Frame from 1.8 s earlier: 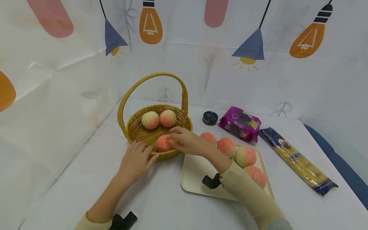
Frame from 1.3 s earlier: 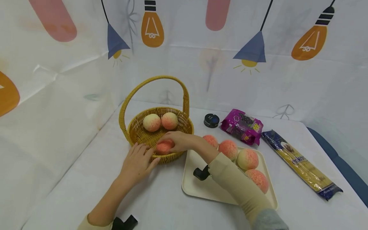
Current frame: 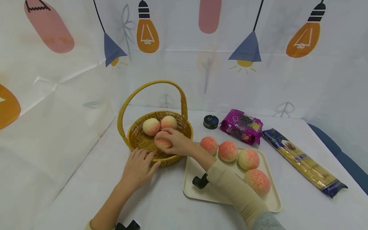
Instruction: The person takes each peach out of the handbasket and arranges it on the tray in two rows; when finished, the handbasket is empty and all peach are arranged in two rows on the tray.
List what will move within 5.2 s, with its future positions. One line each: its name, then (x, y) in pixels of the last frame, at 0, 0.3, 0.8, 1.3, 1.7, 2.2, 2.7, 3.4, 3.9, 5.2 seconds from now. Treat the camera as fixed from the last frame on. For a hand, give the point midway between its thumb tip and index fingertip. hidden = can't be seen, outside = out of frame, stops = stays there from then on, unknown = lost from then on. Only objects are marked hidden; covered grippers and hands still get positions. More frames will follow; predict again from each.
pink and cream peach: (164, 141) (166, 138) (180, 142) (209, 151) (229, 162) (233, 170) (236, 173) (241, 177) stops
pink and cream peach: (151, 127) (151, 127) (151, 127) (151, 127) (151, 127) (151, 127) (152, 126) (154, 126) (164, 137) (167, 140)
pink and cream peach: (168, 124) (168, 124) (168, 124) (168, 124) (168, 124) (168, 124) (168, 124) (168, 124) (168, 124) (176, 128)
left hand: (155, 162) (155, 162) (156, 161) (157, 161) (158, 157) (162, 145) (163, 131) (158, 126) (169, 140) (176, 133)
right hand: (159, 145) (161, 143) (176, 148) (204, 158) (223, 168) (228, 177) (235, 181) (240, 185) (239, 186) (240, 182)

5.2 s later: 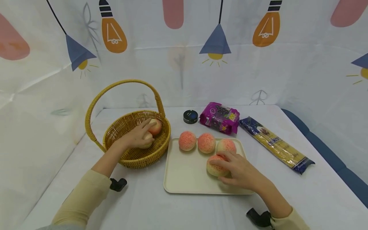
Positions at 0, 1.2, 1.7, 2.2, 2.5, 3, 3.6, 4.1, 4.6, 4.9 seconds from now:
pink and cream peach: (145, 139) (152, 145) (152, 145) (149, 145) (150, 146) (149, 147) (146, 144) (147, 136) (157, 135) (168, 139)
pink and cream peach: (155, 127) (146, 133) stops
left hand: (154, 131) (139, 152) (136, 160) (136, 162) (138, 164) (140, 166) (139, 166) (140, 163) stops
right hand: (216, 172) (209, 163) (177, 158) (149, 151) (144, 149) (144, 153) (141, 149) (143, 143) (154, 143) (166, 147)

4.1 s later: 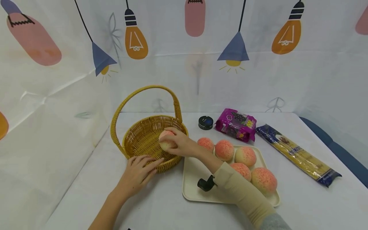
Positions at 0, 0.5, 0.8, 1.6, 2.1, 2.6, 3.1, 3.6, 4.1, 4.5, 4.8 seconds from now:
pink and cream peach: (168, 141) (180, 140) (192, 144) (216, 164) (215, 171) (215, 170) (212, 165) stops
right hand: (163, 147) (174, 148) (186, 152) (212, 171) (210, 177) (210, 177) (200, 171) (179, 158) (161, 148) (155, 139) (158, 139)

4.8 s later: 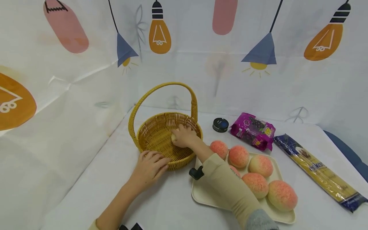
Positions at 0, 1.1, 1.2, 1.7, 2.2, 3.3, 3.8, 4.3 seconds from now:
pink and cream peach: (178, 137) (182, 141) (182, 141) (182, 143) (188, 139) (208, 167) (204, 173) (205, 172)
right hand: (171, 137) (176, 141) (176, 141) (177, 142) (182, 139) (202, 172) (198, 177) (198, 176)

